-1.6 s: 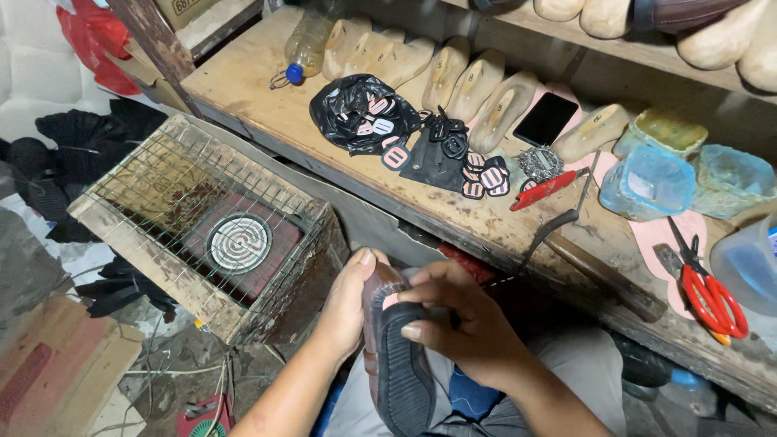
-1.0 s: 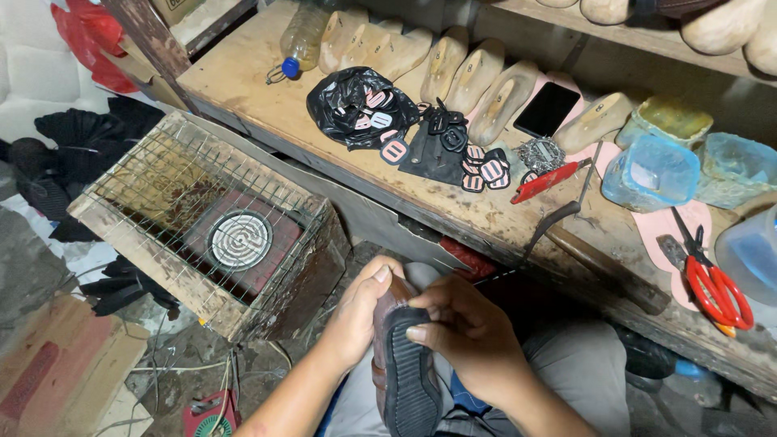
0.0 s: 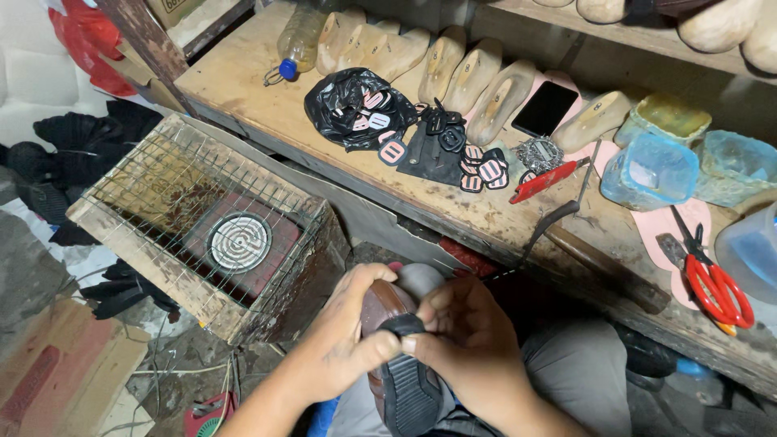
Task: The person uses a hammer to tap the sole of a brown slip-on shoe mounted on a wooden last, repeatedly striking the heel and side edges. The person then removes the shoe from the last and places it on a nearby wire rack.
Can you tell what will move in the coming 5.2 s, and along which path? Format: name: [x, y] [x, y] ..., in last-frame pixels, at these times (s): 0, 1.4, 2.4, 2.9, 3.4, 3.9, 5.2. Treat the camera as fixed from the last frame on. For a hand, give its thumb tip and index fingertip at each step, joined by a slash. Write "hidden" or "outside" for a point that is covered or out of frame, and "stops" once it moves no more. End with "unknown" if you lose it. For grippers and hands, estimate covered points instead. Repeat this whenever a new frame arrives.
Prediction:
brown slip-on shoe with black sole on a wooden last: [402, 359] [374, 316] [382, 304] [381, 307] [391, 303] [396, 305] [417, 311]
left hand: [390, 333]/[391, 279] [367, 324]/[348, 291] [344, 306]/[344, 285] [353, 312]/[356, 288] [374, 313]/[349, 288] [382, 318]/[355, 288] [399, 328]/[380, 287]
right hand: [410, 344]/[431, 310] [382, 336]/[387, 293] [410, 318]/[414, 281] [402, 314]/[414, 304] [421, 314]/[425, 283] [415, 311]/[439, 282] [441, 316]/[454, 302]

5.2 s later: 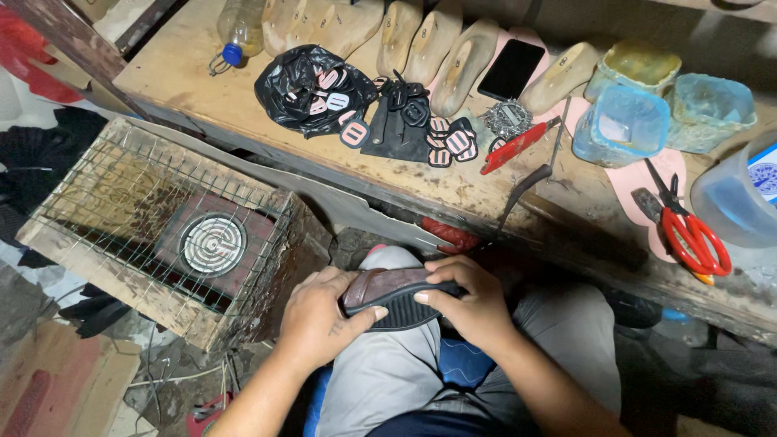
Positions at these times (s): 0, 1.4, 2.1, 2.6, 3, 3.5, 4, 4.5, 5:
brown slip-on shoe with black sole on a wooden last: [397, 296] [367, 267] [451, 305] [446, 309] [446, 308] [457, 312] [458, 312] [454, 306] [435, 310]
left hand: [380, 316]/[357, 276] [352, 244]/[349, 230] [439, 315]/[446, 283] [452, 312]/[452, 294] [449, 315]/[452, 295] [451, 320]/[463, 297] [469, 323]/[461, 302] [433, 311]/[430, 282] [428, 306]/[426, 294]
right hand: [422, 299]/[434, 282] [404, 339]/[432, 250] [460, 324]/[475, 289] [462, 315]/[479, 309] [463, 317]/[491, 294] [483, 330]/[499, 319] [483, 331]/[496, 312] [481, 328]/[491, 301] [443, 309]/[456, 302]

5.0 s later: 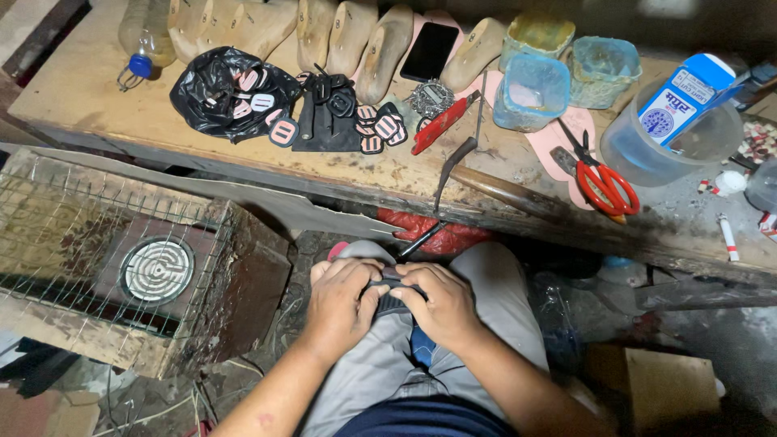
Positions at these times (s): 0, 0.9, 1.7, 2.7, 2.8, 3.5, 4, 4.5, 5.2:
brown slip-on shoe with black sole on a wooden last: [388, 293] [393, 280] [414, 291] [380, 307] [379, 308] [378, 304] [380, 311] [383, 313] [386, 313]
left hand: [380, 289]/[377, 279] [387, 307]/[377, 256] [405, 306]/[401, 259] [364, 321]/[362, 283] [359, 313]/[361, 280] [357, 306]/[355, 275] [356, 305]/[358, 293] [355, 310]/[356, 297] [362, 306]/[369, 290]
right hand: [397, 291]/[408, 281] [397, 291]/[391, 258] [407, 298]/[416, 281] [385, 312]/[385, 285] [383, 314]/[378, 289] [373, 309]/[383, 297] [368, 309]/[378, 295] [370, 313]/[379, 297] [385, 311]/[395, 300]

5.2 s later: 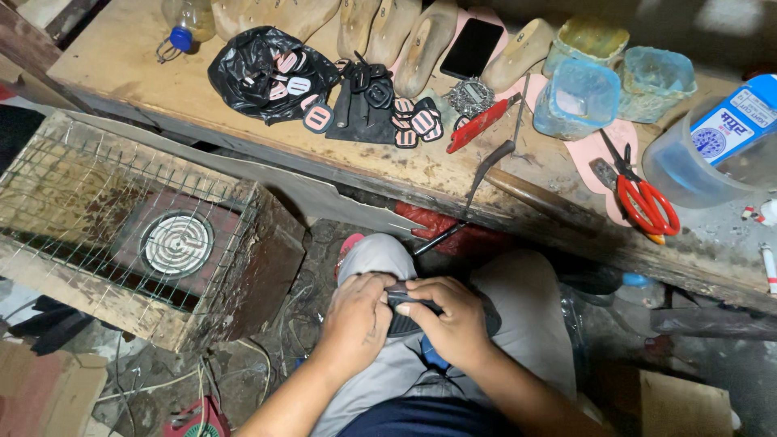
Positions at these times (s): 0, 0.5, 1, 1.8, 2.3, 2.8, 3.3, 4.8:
brown slip-on shoe with black sole on a wooden last: [406, 310] [406, 306] [415, 299] [409, 288] [424, 251] [446, 277] [450, 274] [435, 277]
cobbler's hammer with wooden handle: [522, 191] [522, 191] [522, 191] [522, 191] [522, 191] [519, 183] [479, 314] [457, 321]
left hand: [382, 301]/[390, 285] [389, 293]/[388, 287] [409, 297]/[390, 294] [387, 277]/[372, 258] [416, 312]/[398, 232] [413, 307]/[425, 250] [414, 301]/[419, 259] [387, 265]/[380, 248]
right hand: [404, 307]/[415, 297] [413, 319]/[424, 291] [415, 313]/[433, 282] [435, 307]/[435, 288] [453, 310]/[425, 290] [520, 203]/[529, 182] [475, 336]/[484, 317] [457, 357]/[467, 329]

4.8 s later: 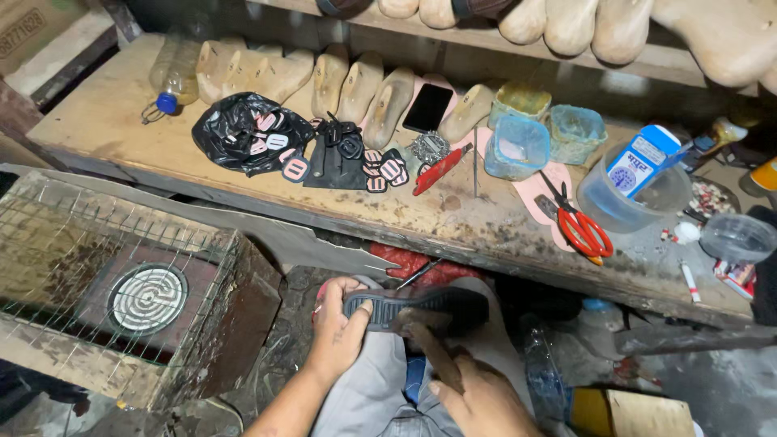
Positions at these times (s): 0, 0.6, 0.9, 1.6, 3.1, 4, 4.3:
brown slip-on shoe with black sole on a wooden last: [410, 311] [369, 365] [369, 363] [369, 364] [381, 361] [351, 326] [344, 343]
cobbler's hammer with wooden handle: [435, 352] [445, 364] [440, 361] [437, 349] [435, 303] [440, 328] [435, 344]
left hand: [365, 302]/[357, 286] [351, 289]/[346, 304] [353, 286]/[341, 303] [360, 284]/[344, 300] [365, 281]/[364, 306] [371, 354]/[342, 308] [358, 375]/[322, 331]
right hand: [437, 388]/[444, 360] [410, 340]/[419, 356] [402, 330]/[421, 357] [408, 346]/[418, 339] [402, 288]/[417, 315] [423, 308]/[425, 307] [403, 340]/[414, 334]

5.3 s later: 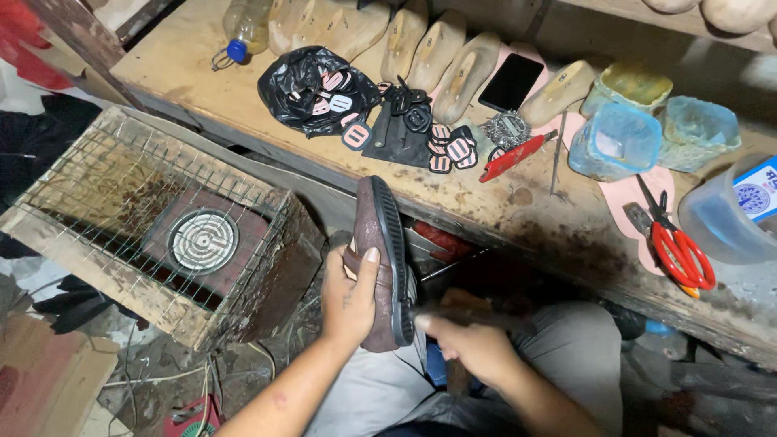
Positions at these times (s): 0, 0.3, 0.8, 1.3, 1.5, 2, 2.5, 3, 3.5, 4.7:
brown slip-on shoe with black sole on a wooden last: [380, 263] [382, 265] [391, 256] [371, 330] [371, 344] [380, 350] [392, 352] [392, 351] [391, 348] [403, 291]
cobbler's hammer with wooden handle: [459, 336] [441, 331] [457, 316] [438, 378] [464, 354] [453, 330] [461, 342] [451, 339] [454, 318] [466, 334]
left hand: [374, 253]/[363, 252] [373, 258]/[361, 254] [397, 254]/[366, 242] [329, 244]/[348, 244] [323, 244]/[359, 257] [348, 251]/[376, 272] [370, 251]/[401, 274] [375, 249]/[397, 274] [381, 246]/[396, 272] [432, 332]/[410, 257]
right hand: [413, 323]/[435, 332] [410, 312]/[430, 319] [417, 291]/[435, 305] [407, 391]/[423, 360] [431, 361]/[429, 354] [403, 352]/[416, 345] [420, 342]/[431, 341] [413, 325]/[429, 333] [414, 308]/[429, 314] [465, 287]/[468, 309]

